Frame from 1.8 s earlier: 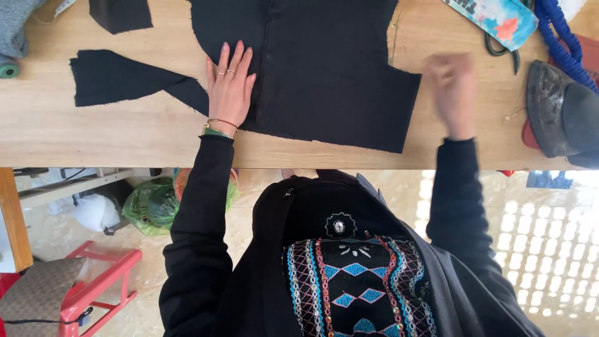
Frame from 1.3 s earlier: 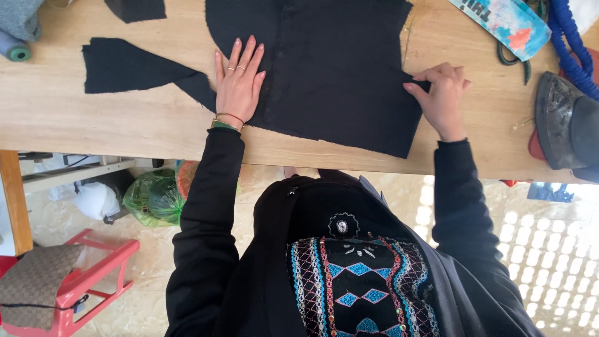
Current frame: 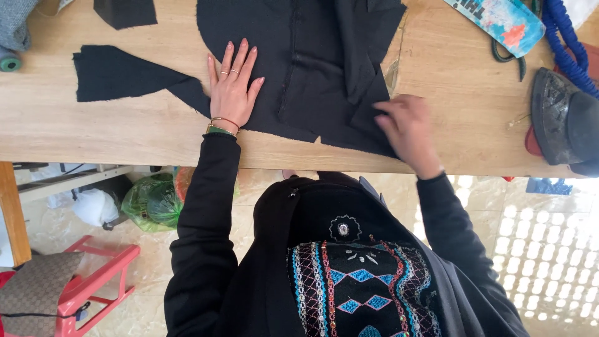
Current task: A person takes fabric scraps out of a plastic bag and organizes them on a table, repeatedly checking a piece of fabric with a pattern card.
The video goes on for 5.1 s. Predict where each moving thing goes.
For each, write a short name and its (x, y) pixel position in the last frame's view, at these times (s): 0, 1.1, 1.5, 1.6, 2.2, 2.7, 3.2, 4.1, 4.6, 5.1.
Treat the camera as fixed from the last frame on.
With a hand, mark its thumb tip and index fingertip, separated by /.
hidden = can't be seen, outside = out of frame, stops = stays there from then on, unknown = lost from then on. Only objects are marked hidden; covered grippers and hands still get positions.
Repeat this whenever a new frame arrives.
large black fabric piece: (301, 67) (309, 69) (308, 70) (307, 71) (313, 67) (310, 68) (311, 63) (307, 49) (309, 58) (309, 58)
blue printed pattern card: (501, 19) (501, 19) (501, 19) (501, 19) (501, 19) (501, 19) (501, 19) (501, 19) (510, 29) (512, 30)
left hand: (262, 76)/(256, 48) (284, 96)/(273, 96) (296, 113)/(287, 118) (293, 119)/(283, 121) (297, 103)/(292, 79) (296, 108)/(280, 74) (294, 109)/(275, 73) (305, 62)/(290, 20) (338, 152)/(340, 118) (328, 138)/(320, 116)
right hand: (380, 117)/(377, 107) (404, 72)/(407, 54) (382, 128)/(390, 106) (382, 128)/(389, 105) (363, 151)/(366, 133) (410, 140)/(414, 138) (379, 56)/(388, 30) (394, 122)/(403, 94) (518, 34)/(553, 22) (542, 41)/(541, 48)

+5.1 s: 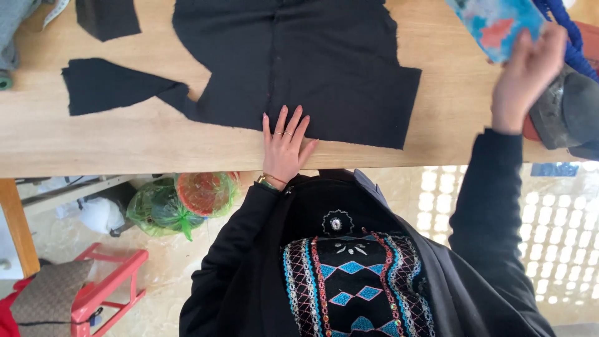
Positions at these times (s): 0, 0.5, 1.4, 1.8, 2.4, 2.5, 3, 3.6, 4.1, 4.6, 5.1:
blue printed pattern card: (494, 21) (352, 102) (359, 108) (366, 108) (362, 106) (362, 107) (359, 108) (364, 111) stops
left hand: (318, 139)/(309, 117) (314, 136)/(305, 117) (282, 110)/(280, 113) (290, 111)/(284, 119) (291, 116)/(284, 120) (291, 116)/(285, 121) (287, 114)/(284, 121) (295, 127)/(287, 134) stops
right hand: (529, 28)/(528, 35) (421, 111)/(424, 105) (411, 122)/(411, 119) (413, 121)/(414, 122) (426, 111)/(423, 111) (425, 112)/(423, 112) (420, 110)/(418, 114) (418, 115)/(416, 117) (418, 116)/(416, 119) (409, 129)/(415, 132) (409, 129)/(417, 132)

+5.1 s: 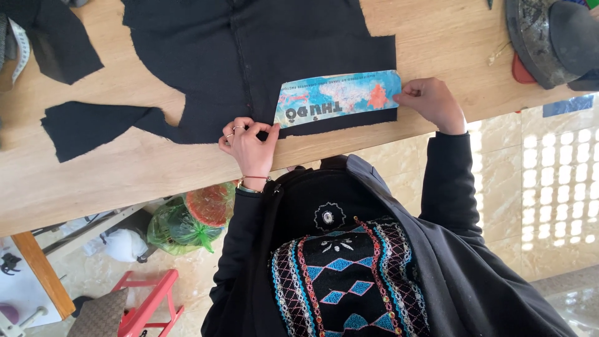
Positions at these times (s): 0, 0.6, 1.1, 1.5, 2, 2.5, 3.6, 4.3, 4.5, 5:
blue printed pattern card: (337, 97) (338, 96) (336, 98) (324, 100) (397, 0) outside stops
left hand: (279, 126)/(269, 136) (279, 126)/(273, 135) (280, 126)/(272, 135) (253, 118)/(247, 115) (246, 120)/(241, 101) (238, 108)/(231, 85) (239, 101)/(227, 77) (239, 101)/(226, 76) (249, 94)/(239, 68) (252, 90)/(239, 64)
right hand: (393, 100)/(402, 102) (398, 71)/(400, 76) (401, 70)/(400, 75) (392, 84)/(397, 82) outside/(461, 4) (381, 58)/(391, 53) (387, 42)/(388, 41) (386, 69)/(385, 56) (336, 122)/(325, 115) (396, 111)/(390, 113)

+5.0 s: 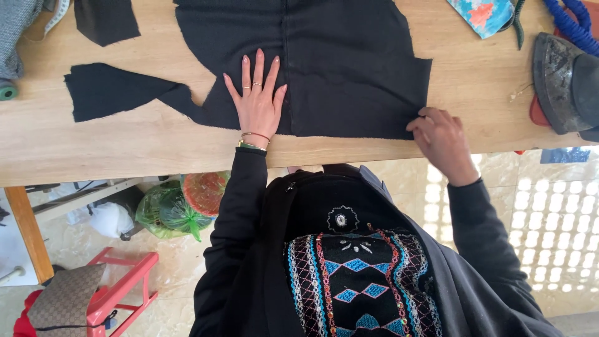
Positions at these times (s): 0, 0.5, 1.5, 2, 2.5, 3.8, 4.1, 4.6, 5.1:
large black fabric piece: (300, 60) (301, 59) (302, 55) (302, 52) (304, 54) (290, 20) (295, 47) (297, 56) (295, 54)
left hand: (285, 84)/(277, 57) (284, 81)/(274, 63) (283, 46)/(275, 15) (338, 105)/(332, 43) (308, 143)/(309, 123) (260, 65)/(263, 67) (285, 113)/(284, 110) (237, 107)/(216, 92) (252, 123)/(237, 108)
right hand: (419, 129)/(412, 130) (386, 5)/outside unknown

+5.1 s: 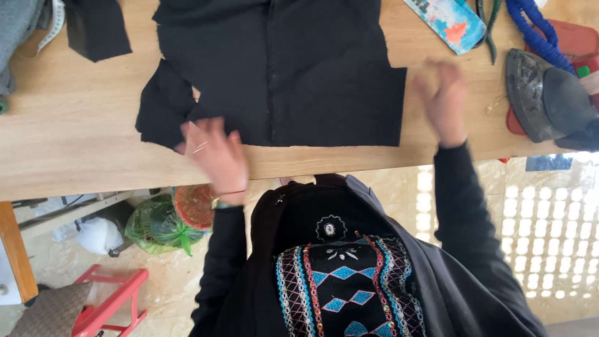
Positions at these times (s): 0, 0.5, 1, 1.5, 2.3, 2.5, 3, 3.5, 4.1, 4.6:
blue printed pattern card: (447, 21) (441, 17) (451, 31) (355, 120) (352, 115) stops
left hand: (239, 134)/(224, 120) (325, 127)/(316, 80) (317, 112)/(307, 87) (303, 122)/(305, 123) (301, 119)/(290, 103) (301, 120)/(289, 103) (298, 118)/(288, 106) (299, 118)/(288, 104) (301, 119)/(288, 105) (268, 109)/(264, 104)
right hand: (414, 81)/(428, 64) (440, 37)/(467, 3) (467, 47)/(482, 45) (393, 109)/(404, 95) (406, 111)/(416, 100) (406, 111)/(416, 101) (408, 112)/(418, 104) (407, 115)/(405, 103) (408, 114)/(410, 105) (406, 115)/(410, 107)

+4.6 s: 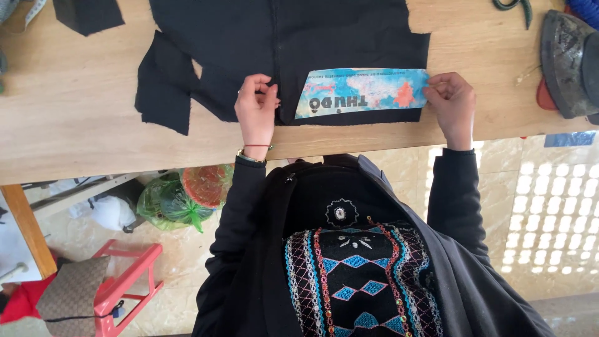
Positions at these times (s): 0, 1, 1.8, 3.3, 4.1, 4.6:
blue printed pattern card: (362, 92) (363, 91) outside stops
left hand: (273, 86)/(269, 81) (269, 96)/(271, 91) (267, 75)/(260, 50) (269, 71)/(256, 43) (277, 39)/(265, 4) (310, 63)/(299, 23)
right hand: (425, 91)/(429, 81) (424, 87)/(434, 73) (420, 50)/(431, 56) (418, 55)/(426, 48) outside (367, 64)/(376, 33)

